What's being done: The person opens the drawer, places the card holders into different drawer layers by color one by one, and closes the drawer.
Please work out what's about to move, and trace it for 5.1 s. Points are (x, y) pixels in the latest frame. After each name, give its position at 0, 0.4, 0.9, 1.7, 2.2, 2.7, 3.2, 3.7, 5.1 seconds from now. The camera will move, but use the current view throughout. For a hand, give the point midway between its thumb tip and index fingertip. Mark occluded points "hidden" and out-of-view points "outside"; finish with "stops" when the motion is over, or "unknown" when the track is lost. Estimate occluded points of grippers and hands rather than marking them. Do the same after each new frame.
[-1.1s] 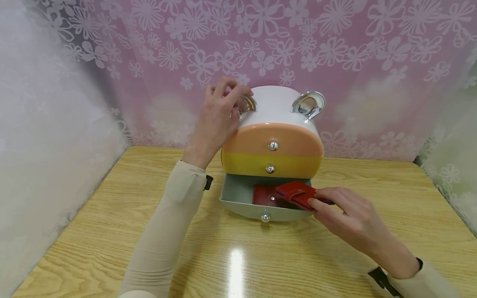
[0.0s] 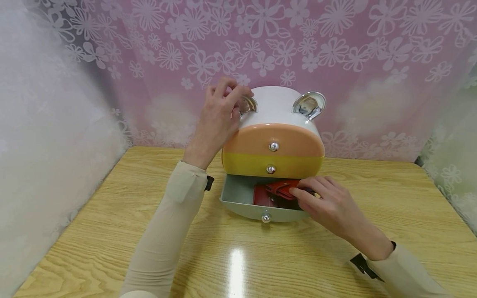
right hand: (297, 195) (294, 196) (291, 200) (277, 218) (275, 223) (273, 221) (272, 220) (272, 219) (272, 215)

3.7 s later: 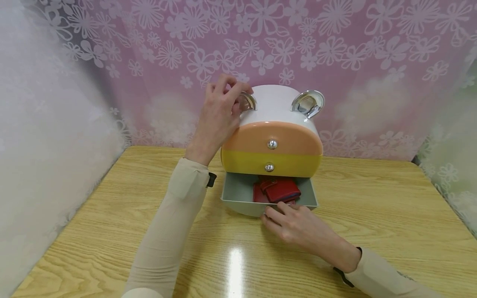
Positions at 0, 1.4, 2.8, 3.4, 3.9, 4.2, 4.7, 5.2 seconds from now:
gray-green drawer: (268, 202) (269, 198) (269, 192) (269, 190) (269, 188) (269, 186) (269, 183) (269, 181)
right hand: (273, 216) (273, 212) (274, 205) (273, 202) (272, 199) (272, 197) (271, 194) (268, 192)

